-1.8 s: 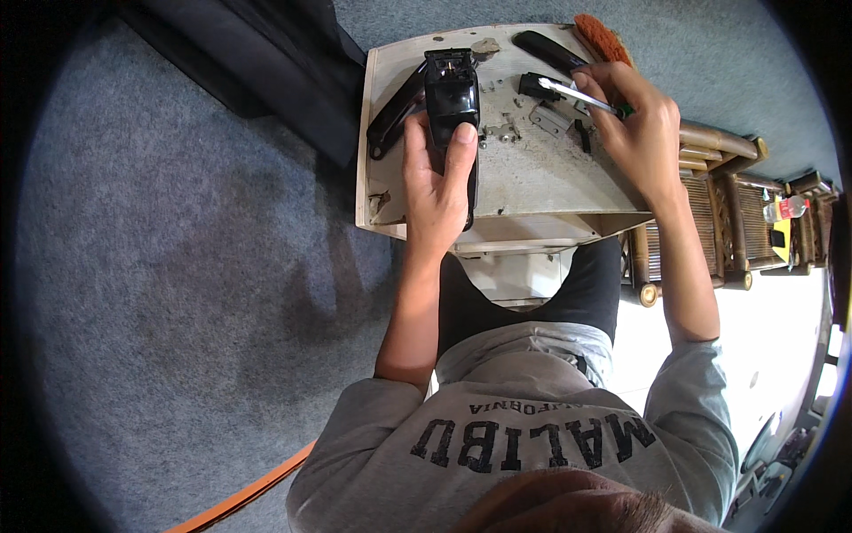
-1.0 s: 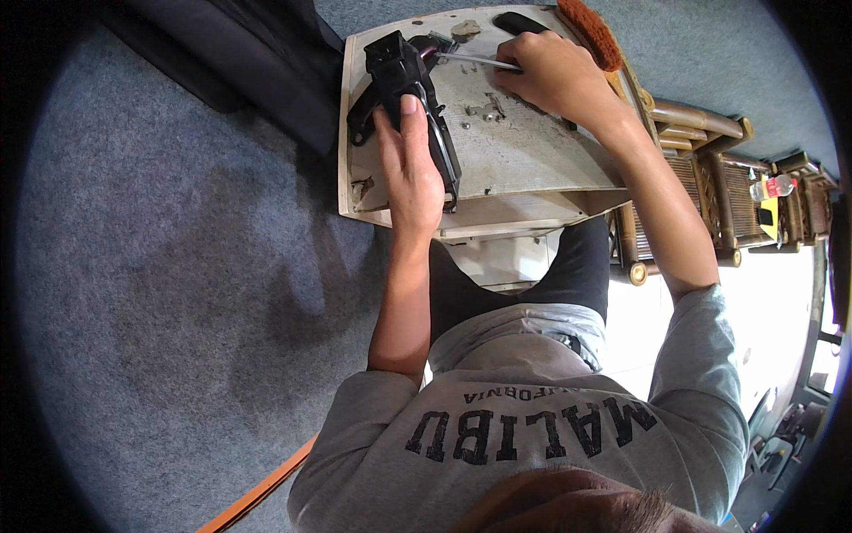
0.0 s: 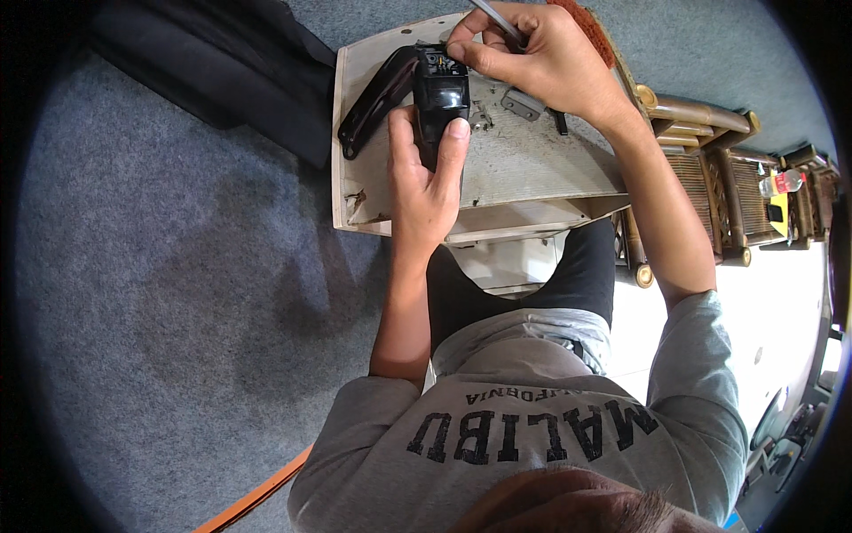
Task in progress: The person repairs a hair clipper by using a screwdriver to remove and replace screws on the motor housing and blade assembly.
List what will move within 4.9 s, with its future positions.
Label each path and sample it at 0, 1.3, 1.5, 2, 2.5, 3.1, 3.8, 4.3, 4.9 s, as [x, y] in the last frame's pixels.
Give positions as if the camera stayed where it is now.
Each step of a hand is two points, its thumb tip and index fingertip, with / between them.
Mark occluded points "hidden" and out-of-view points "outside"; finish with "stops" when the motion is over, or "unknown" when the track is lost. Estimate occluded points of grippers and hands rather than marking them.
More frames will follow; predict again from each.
black hair clipper body: [441, 113] [462, 122] [463, 122] [462, 119] [450, 112] [429, 112] [425, 117] [455, 126] [462, 124]
green-handled screwdriver: [519, 37] [523, 44] [521, 51] [526, 49] [533, 101] [538, 160] [550, 110] [536, 68] [529, 70]
left hand: [461, 121]/[443, 117] [483, 132]/[467, 129] [482, 134]/[466, 129] [481, 133]/[465, 127] [469, 119]/[458, 125] [439, 107]/[443, 113] [424, 119]/[433, 119] [473, 136]/[460, 136] [475, 131]/[468, 145]
right hand: [464, 54]/[462, 51] [503, 68]/[501, 56] [504, 69]/[505, 66] [505, 66]/[502, 71] [515, 15]/[522, 12] [525, 170]/[526, 152] [517, 122]/[526, 113] [486, 76]/[490, 63] [500, 86]/[518, 81]

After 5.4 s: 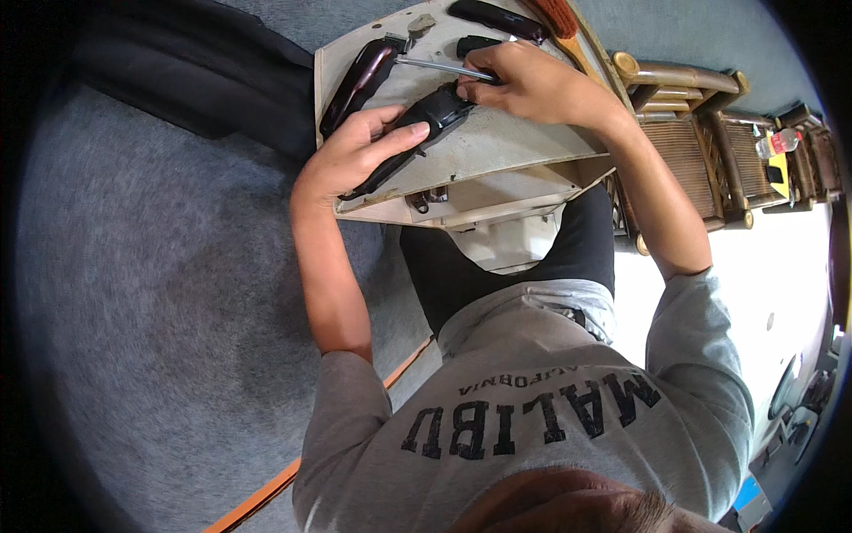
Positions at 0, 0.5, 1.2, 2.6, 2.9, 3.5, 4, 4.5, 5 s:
black hair clipper body: [421, 124] [421, 127] [421, 131] [424, 136] [424, 137] [425, 138] [426, 138] [428, 138] [434, 138]
green-handled screwdriver: [485, 76] [491, 82] [502, 90] [531, 113] [531, 112] [520, 115] [516, 117] [522, 119] [518, 112]
left hand: [425, 127]/[426, 140] [422, 130]/[428, 135] [424, 137]/[430, 138] [432, 149]/[428, 142] [434, 149]/[429, 143] [439, 153]/[429, 148] [441, 156]/[421, 149] stops
right hand: [462, 92]/[476, 78] [467, 93]/[473, 82] [471, 111]/[478, 91] [549, 108]/[539, 101] [549, 108]/[537, 99] [561, 117]/[554, 115] [557, 127]/[547, 118] [537, 119]/[542, 103] [545, 118]/[540, 103]

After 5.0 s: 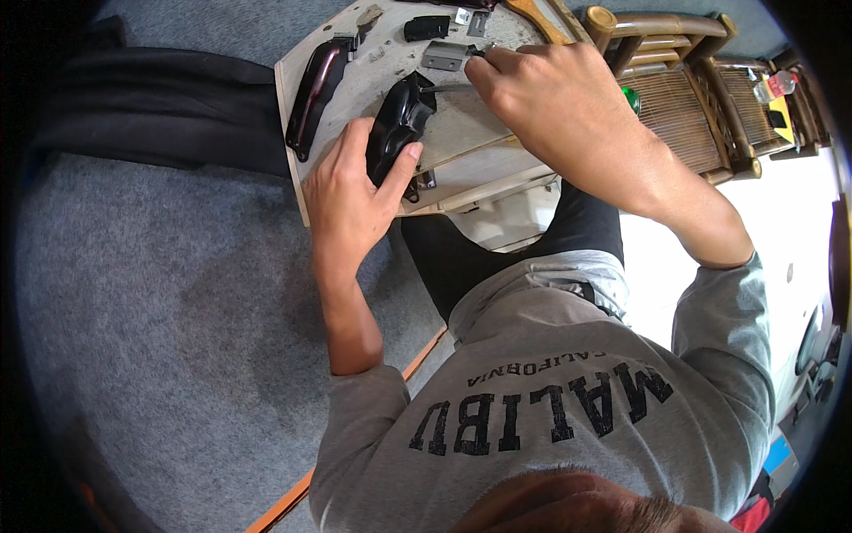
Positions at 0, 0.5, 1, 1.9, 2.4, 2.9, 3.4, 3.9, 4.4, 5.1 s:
black hair clipper body: [395, 131] [397, 129] [387, 125] [383, 96] [399, 84] [413, 84] [416, 84] [416, 83] [416, 83] [405, 80]
green-handled screwdriver: [474, 88] [477, 91] [481, 79] [495, 69] stops
left hand: [411, 149]/[379, 131] [417, 145]/[378, 126] [408, 141]/[376, 129] [390, 103]/[396, 107] [407, 88]/[415, 90] [427, 87]/[429, 93] [430, 88]/[429, 92] [431, 88]/[430, 92] [428, 86]/[429, 90] [415, 85]/[425, 83]
right hand: [505, 88]/[497, 74] [511, 93]/[507, 85] [517, 81]/[507, 75] [527, 70]/[530, 67] [526, 75]/[534, 67] [515, 83]/[527, 73] [522, 80]/[534, 76] [526, 79]/[536, 76] [532, 74]/[529, 70] [519, 74]/[527, 72]

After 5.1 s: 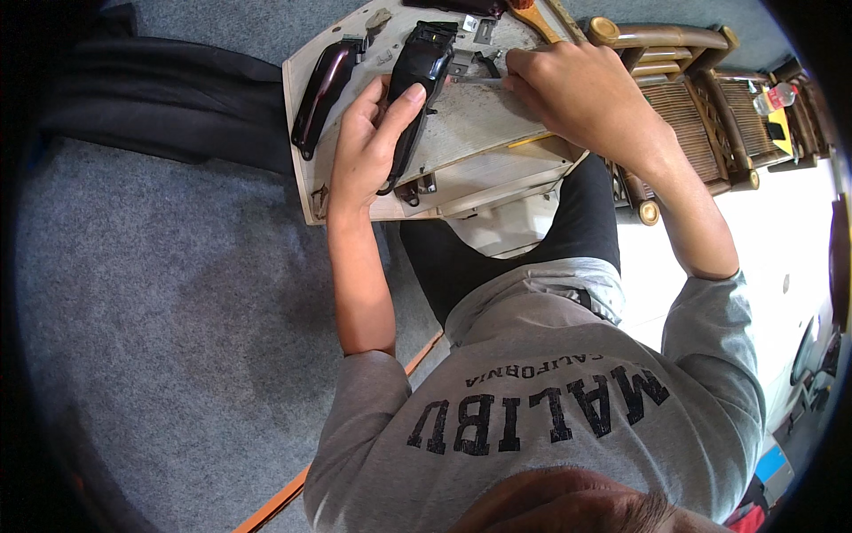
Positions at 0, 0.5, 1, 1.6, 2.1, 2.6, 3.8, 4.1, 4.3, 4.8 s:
black hair clipper body: [413, 83] [381, 100] [388, 109] [387, 109] [388, 109] [390, 109] [400, 112] stops
green-handled screwdriver: [502, 81] [514, 63] [482, 61] [469, 68] [468, 67] [467, 68] [470, 82] [460, 77] [455, 77] [450, 78]
left hand: [422, 88]/[431, 87] [398, 109]/[381, 107] [406, 122]/[385, 116] [407, 123]/[382, 119] [411, 122]/[381, 117] [412, 122]/[380, 109] [418, 127]/[387, 113] stops
right hand: [523, 81]/[531, 80] [532, 67]/[544, 67] [500, 70]/[514, 64] [492, 75]/[499, 64] [480, 71]/[498, 63] [482, 74]/[492, 64] [483, 85]/[479, 68] [488, 93]/[488, 79] [481, 93]/[483, 77] [477, 89]/[479, 81]

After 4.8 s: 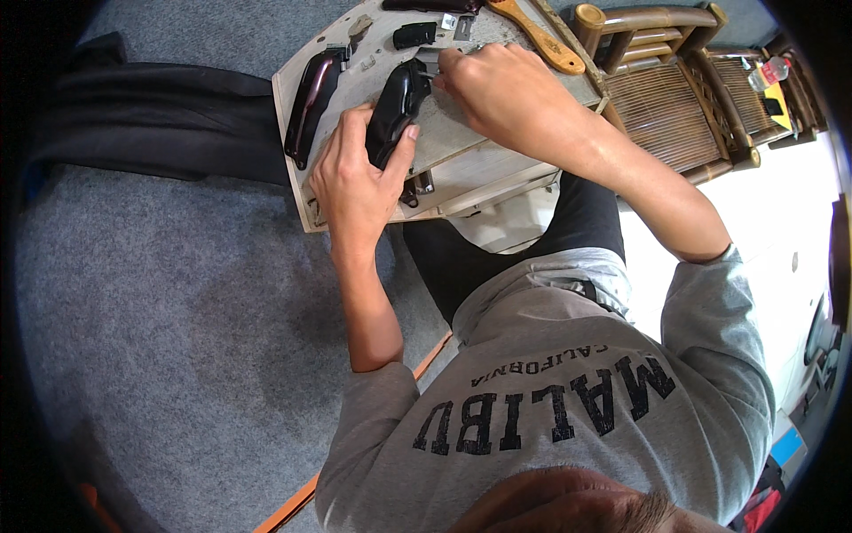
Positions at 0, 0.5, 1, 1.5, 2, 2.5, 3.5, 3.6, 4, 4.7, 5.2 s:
black hair clipper body: [393, 116] [381, 119] [370, 134] [342, 117] [349, 113] [355, 116] [316, 122] [314, 124] [325, 142] [328, 140] [329, 130]
green-handled screwdriver: [434, 77] [502, 126] [496, 177] [494, 335] [485, 45] [483, 42] [458, 89] [462, 96] [473, 63] [478, 65] [483, 65]
left hand: [411, 130]/[381, 115] [404, 131]/[375, 118] [395, 142]/[360, 129] [354, 123]/[352, 111] [356, 119]/[360, 115] [366, 122]/[366, 117] [352, 111]/[331, 109] [350, 113]/[329, 110] [353, 113]/[339, 112] [358, 114]/[339, 110] [365, 122]/[347, 113]
right hand: [462, 87]/[463, 78] [418, 78]/[430, 108] [426, 94]/[413, 133] [496, 310]/[487, 337] [505, 56]/[485, 34] [495, 43]/[472, 35] [463, 109]/[451, 89] [460, 110]/[454, 85] [477, 74]/[480, 66] [473, 80]/[478, 72] [482, 80]/[480, 61]

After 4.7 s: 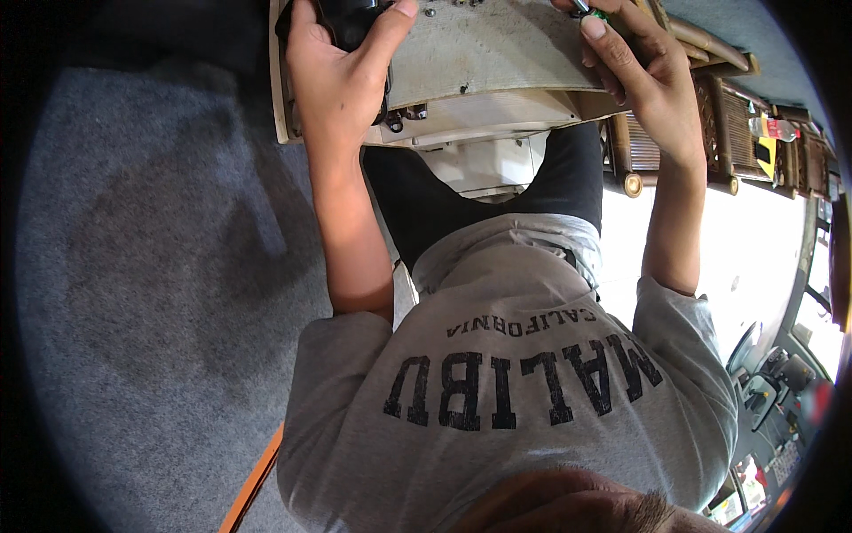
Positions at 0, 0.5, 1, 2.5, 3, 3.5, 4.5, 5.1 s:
black hair clipper body: [351, 21] [355, 9] outside [382, 4] [380, 4] [377, 6] outside outside
green-handled screwdriver: [588, 11] [589, 13] [658, 62] outside outside outside outside outside
left hand: outside [410, 13]/outside [415, 6]/outside [416, 18]/outside [411, 21]/outside [407, 19]/outside [387, 6]/outside [383, 5]/outside
right hand: [583, 22]/[576, 15] [589, 27]/[581, 6] [659, 77]/[644, 36] outside outside outside outside outside

